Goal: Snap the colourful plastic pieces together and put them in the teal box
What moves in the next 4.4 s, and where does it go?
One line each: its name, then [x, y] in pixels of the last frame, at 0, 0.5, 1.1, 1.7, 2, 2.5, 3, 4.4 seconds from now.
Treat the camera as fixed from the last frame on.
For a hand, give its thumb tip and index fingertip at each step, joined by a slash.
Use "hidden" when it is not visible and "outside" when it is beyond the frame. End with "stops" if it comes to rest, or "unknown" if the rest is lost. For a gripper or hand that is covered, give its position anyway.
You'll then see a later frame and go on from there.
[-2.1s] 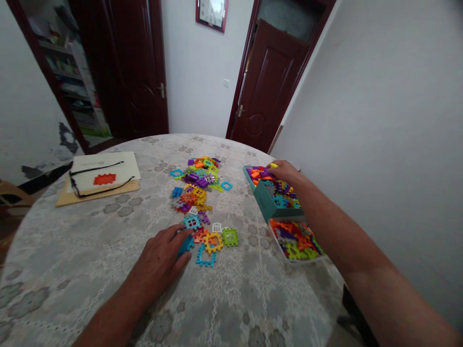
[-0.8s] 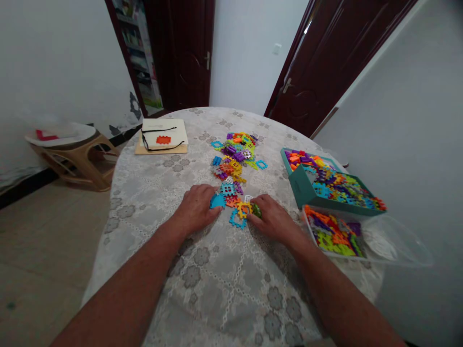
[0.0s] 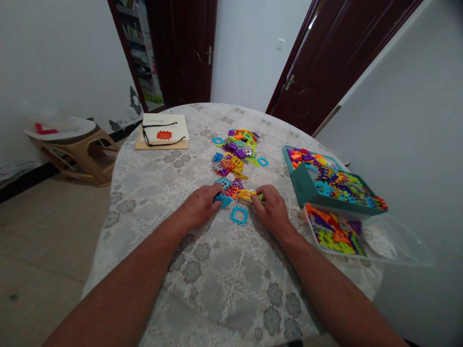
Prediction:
blue square piece: [224, 200] [225, 205] [229, 209] [231, 211] [231, 213] [233, 212] [233, 211] [339, 170]
yellow square frame piece: [247, 195] [232, 203] [227, 204] [230, 207] [231, 209] [234, 208] [233, 208] hidden
blue square frame piece: [239, 215] [239, 215] [238, 212] [239, 207] [233, 207] [234, 206] [235, 206] hidden
green square frame piece: [259, 198] [261, 197] [261, 197] [261, 197] [261, 197] [260, 200] [238, 204] hidden
left hand: [218, 203]/[224, 199] [222, 206]/[224, 202] [221, 208]/[225, 207] [225, 211]/[231, 207] [228, 211]/[236, 204] [230, 213]/[233, 209] [230, 212]/[235, 204] [227, 198]/[227, 192]
right hand: [255, 197]/[255, 197] [236, 211]/[238, 213] [238, 216]/[237, 211] [249, 212]/[246, 213] [240, 214]/[237, 215] [260, 206]/[260, 199] [247, 210]/[239, 206] [349, 171]/[347, 163]

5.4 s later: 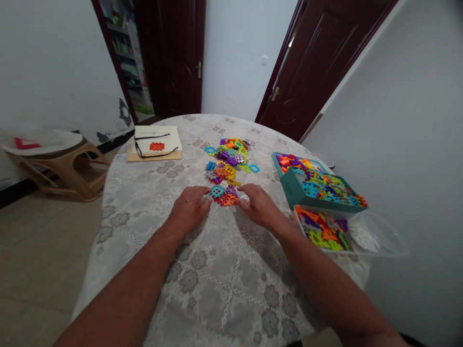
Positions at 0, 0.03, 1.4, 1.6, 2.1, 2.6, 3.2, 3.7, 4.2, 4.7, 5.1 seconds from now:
stack of teal and red square pieces: [217, 192] [217, 192] [219, 203] [216, 202] [214, 199] [210, 197] [212, 200] stops
bunch of orange, purple and yellow triangle pieces: [229, 198] [228, 197] [221, 199] [221, 200] [221, 205] [237, 190] [235, 191] [233, 188] [232, 193] [230, 190] [258, 194]
small white window piece: [243, 197] [243, 197] hidden hidden hidden hidden hidden hidden hidden hidden [247, 205]
left hand: [209, 200]/[212, 193] [209, 200]/[212, 193] [209, 209]/[214, 205] [211, 207]/[214, 194] [209, 200]/[208, 201] [209, 198]/[208, 200] [210, 204]/[212, 201] [210, 204]/[212, 204] stops
right hand: [239, 200]/[236, 191] [236, 200]/[232, 190] [227, 197]/[224, 200] [224, 200]/[220, 202] [225, 203]/[218, 198] [244, 188]/[240, 181] [231, 194]/[237, 190] [229, 191]/[234, 180] [234, 199]/[234, 194] [237, 198]/[237, 192] [263, 201]/[263, 201]

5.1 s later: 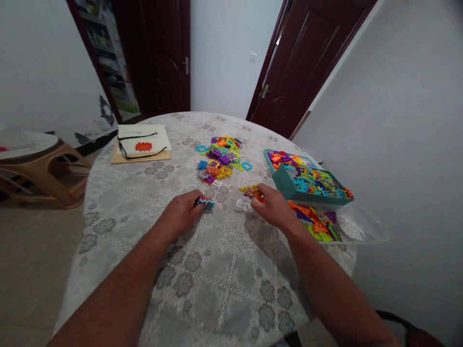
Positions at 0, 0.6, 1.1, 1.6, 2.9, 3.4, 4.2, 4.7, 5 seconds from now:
bunch of orange, purple and yellow triangle pieces: [250, 192] [312, 218] hidden hidden hidden hidden hidden hidden hidden
small white window piece: [241, 203] [241, 203] [241, 203] [239, 203] [240, 198] [229, 193] [218, 187] [222, 190] [255, 195]
right hand: [256, 199]/[256, 199] [316, 217]/[317, 214] [248, 188]/[247, 182] [243, 205]/[243, 200] [243, 204]/[240, 199] [233, 198]/[226, 187] [224, 193]/[219, 187] [227, 194]/[225, 193] [250, 198]/[246, 196]

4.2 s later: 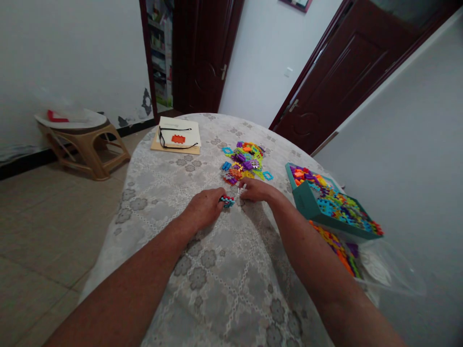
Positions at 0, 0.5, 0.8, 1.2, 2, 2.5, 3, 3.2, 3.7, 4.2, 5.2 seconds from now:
small white window piece: [240, 190] [243, 194] [273, 205] [400, 242] hidden hidden hidden hidden hidden hidden hidden
small blue block piece: [226, 167] [226, 167] [226, 167] [226, 167] [226, 167] [226, 167] [226, 166] [229, 173] [242, 189] [270, 174] hidden
left hand: [222, 203]/[224, 204] [225, 202]/[225, 203] [227, 198]/[223, 197] [231, 200]/[229, 197] [235, 204]/[233, 201] [225, 200]/[227, 200] [223, 201]/[225, 201] [223, 201]/[225, 201] [226, 203]/[228, 203] [227, 202]/[228, 203] [224, 199]/[226, 197]
right hand: [243, 197]/[239, 190] [247, 198]/[246, 197] [273, 207]/[268, 204] [398, 240]/[391, 236] [393, 247]/[386, 237] [253, 188]/[248, 179] [224, 171]/[228, 167] [230, 177]/[233, 173] [243, 193]/[242, 186] [272, 177]/[271, 176] [263, 201]/[259, 198]

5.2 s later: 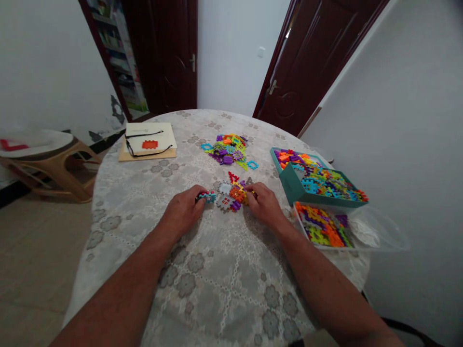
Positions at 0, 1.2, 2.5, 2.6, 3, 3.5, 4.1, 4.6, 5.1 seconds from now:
stack of teal and red square pieces: [206, 198] [215, 209] [216, 209] [214, 208] [212, 208] [212, 203] [214, 204] stops
small purple piece: [235, 205] hidden [240, 197] [240, 200] [246, 195] hidden hidden hidden hidden
yellow square piece: [245, 196] [252, 196] [252, 196] [252, 196] [252, 196] [252, 196] [249, 196] [229, 201] [218, 200]
left hand: [205, 199]/[207, 196] [213, 212]/[220, 199] [213, 214]/[215, 209] [214, 214]/[215, 207] [212, 212]/[214, 205] [210, 207]/[212, 202] [212, 209]/[215, 205] [212, 211]/[219, 199] [211, 211]/[220, 197]
right hand: [247, 193]/[243, 191] [225, 210]/[217, 207] [236, 200]/[231, 194] [237, 201]/[235, 194] [244, 197]/[241, 194] [303, 148]/[301, 142] [255, 198]/[253, 193] [234, 209]/[226, 197] [231, 211]/[219, 196]

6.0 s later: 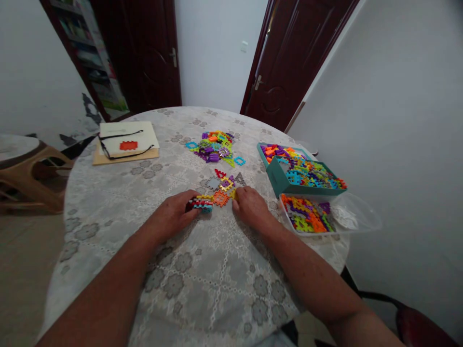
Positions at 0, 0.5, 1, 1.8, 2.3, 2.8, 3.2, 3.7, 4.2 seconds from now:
stack of teal and red square pieces: [201, 203] [204, 206] [203, 205] [318, 166] [337, 176] [325, 176] hidden hidden hidden
orange square frame piece: [220, 199] [220, 199] [220, 199] [220, 199] [220, 199] [220, 199] [220, 199] [218, 198] [200, 203]
left hand: [200, 210]/[202, 205] [200, 212]/[205, 207] [201, 211]/[206, 196] [204, 207]/[203, 198] stops
right hand: [235, 201]/[236, 198] [239, 191]/[235, 195] [206, 209]/[204, 199] [315, 169]/[318, 156] [335, 181]/[330, 171] [332, 182]/[324, 171] [317, 177]/[313, 169] [217, 205]/[224, 199] [206, 213]/[207, 199]

